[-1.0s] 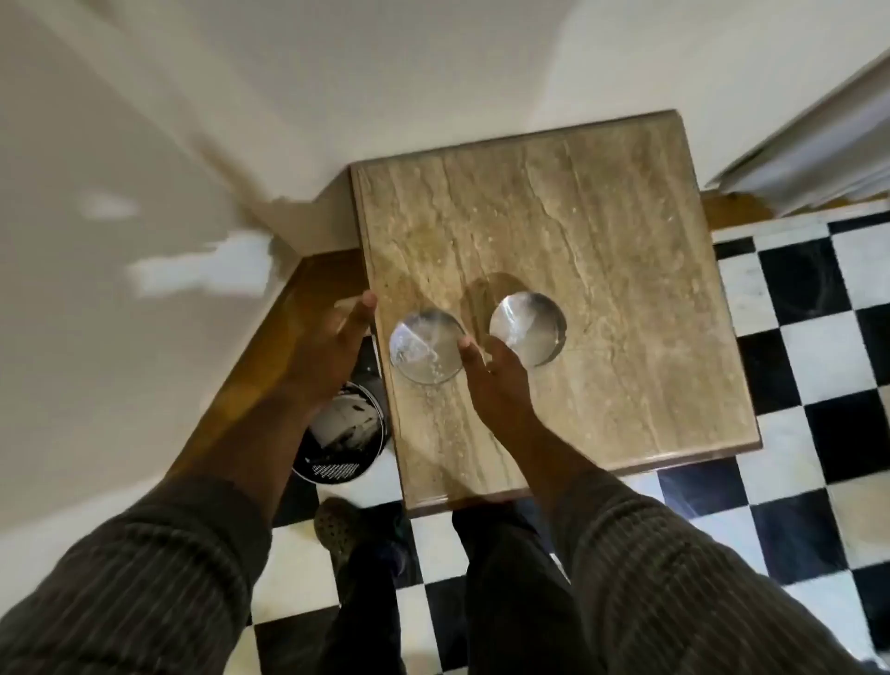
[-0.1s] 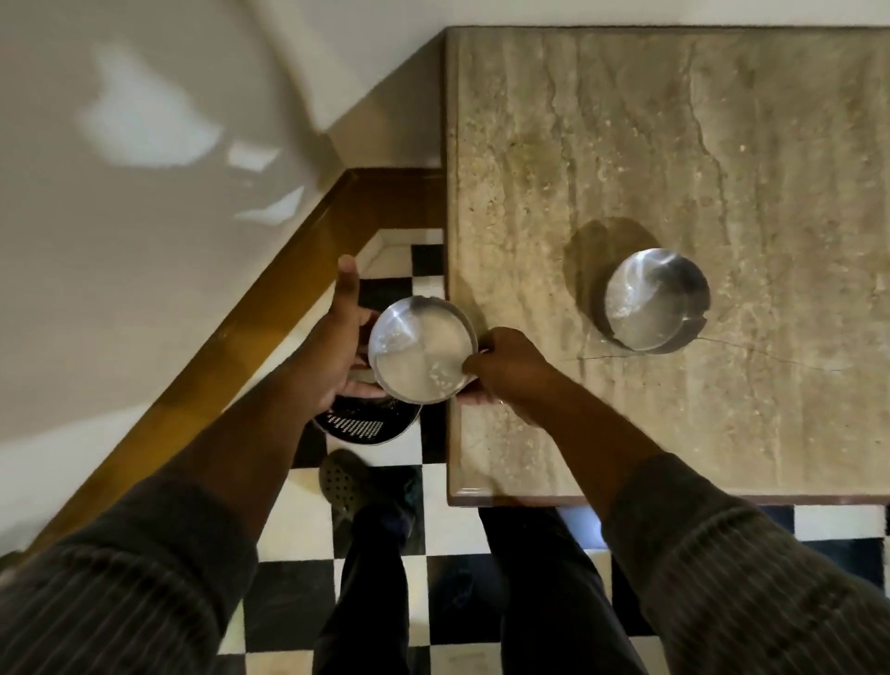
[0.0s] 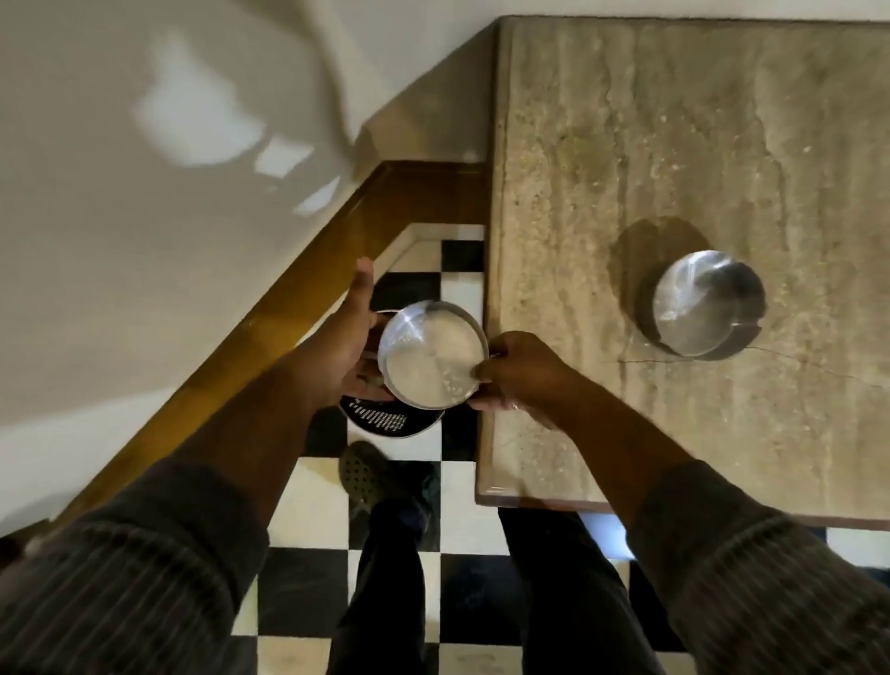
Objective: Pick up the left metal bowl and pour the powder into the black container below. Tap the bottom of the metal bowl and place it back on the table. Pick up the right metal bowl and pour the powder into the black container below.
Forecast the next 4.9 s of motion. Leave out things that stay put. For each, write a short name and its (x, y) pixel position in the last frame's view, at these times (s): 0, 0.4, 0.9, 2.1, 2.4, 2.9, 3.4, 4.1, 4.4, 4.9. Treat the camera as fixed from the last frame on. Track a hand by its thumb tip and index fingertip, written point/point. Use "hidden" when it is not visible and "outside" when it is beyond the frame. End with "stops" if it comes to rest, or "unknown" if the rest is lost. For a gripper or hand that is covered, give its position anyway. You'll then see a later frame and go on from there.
round metal bowl: (432, 355) (367, 393) (365, 378) (381, 373) (376, 373) (377, 373) (377, 354) (548, 308) (556, 304) (561, 303)
round metal bowl: (709, 305) (709, 305) (709, 305) (709, 305) (709, 305) (709, 305) (709, 305) (709, 305) (709, 305) (688, 307)
left hand: (372, 266)/(398, 326) (357, 347)/(371, 401) (368, 391)/(399, 362) (391, 417)/(365, 322) (391, 420)/(370, 330) (321, 352)/(344, 359) (321, 326)/(339, 330) (505, 239)/(533, 278) (516, 228)/(535, 265) (725, 218)/(684, 261)
right hand: (473, 376)/(472, 363) (395, 385)/(392, 374) (399, 400)/(378, 356) (387, 479)/(369, 376) (398, 395)/(383, 368) (400, 367)/(396, 368) (413, 348)/(407, 360) (581, 325)/(564, 338) (581, 328)/(572, 324) (747, 336)/(717, 355)

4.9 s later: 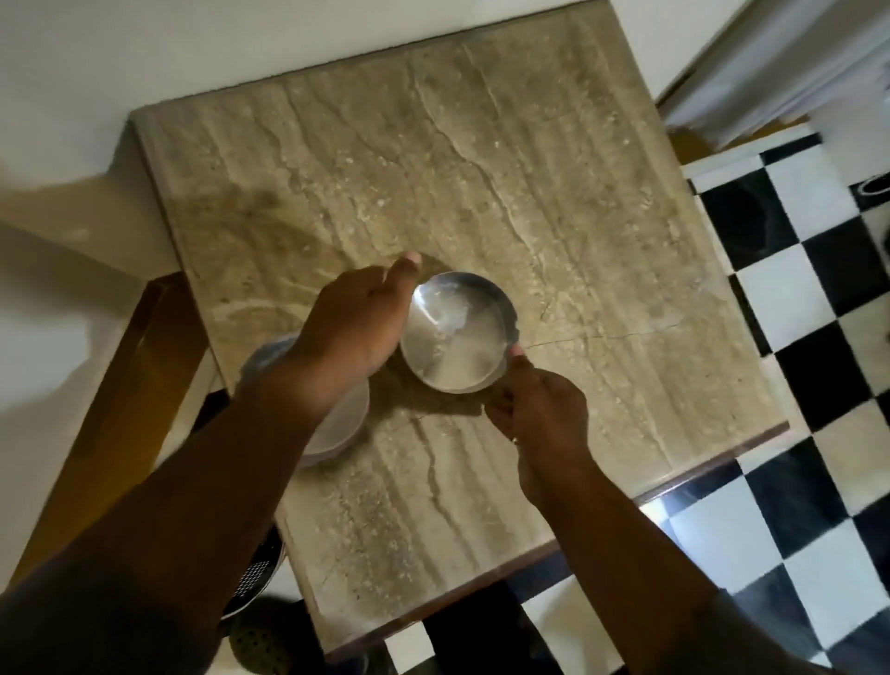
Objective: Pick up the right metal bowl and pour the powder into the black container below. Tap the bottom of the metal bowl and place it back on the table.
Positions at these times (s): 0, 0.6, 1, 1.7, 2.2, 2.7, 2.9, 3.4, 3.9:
round metal bowl: (459, 333) (429, 328) (220, 437) (160, 571) (101, 583) (167, 563) (185, 555) (171, 553) (184, 560)
left hand: (409, 246)/(414, 296) (390, 244)/(413, 282) (23, 420)/(103, 416) outside/(95, 570) outside/(101, 583) (156, 672)/(84, 525) (180, 656)/(91, 515) (161, 666)/(57, 525) (169, 661)/(85, 533)
right hand: (510, 347)/(491, 379) (478, 354)/(483, 327) (255, 454)/(247, 445) (147, 606)/(152, 578) (90, 609)/(64, 574) outside/(70, 519) outside outside (202, 603)/(146, 572)

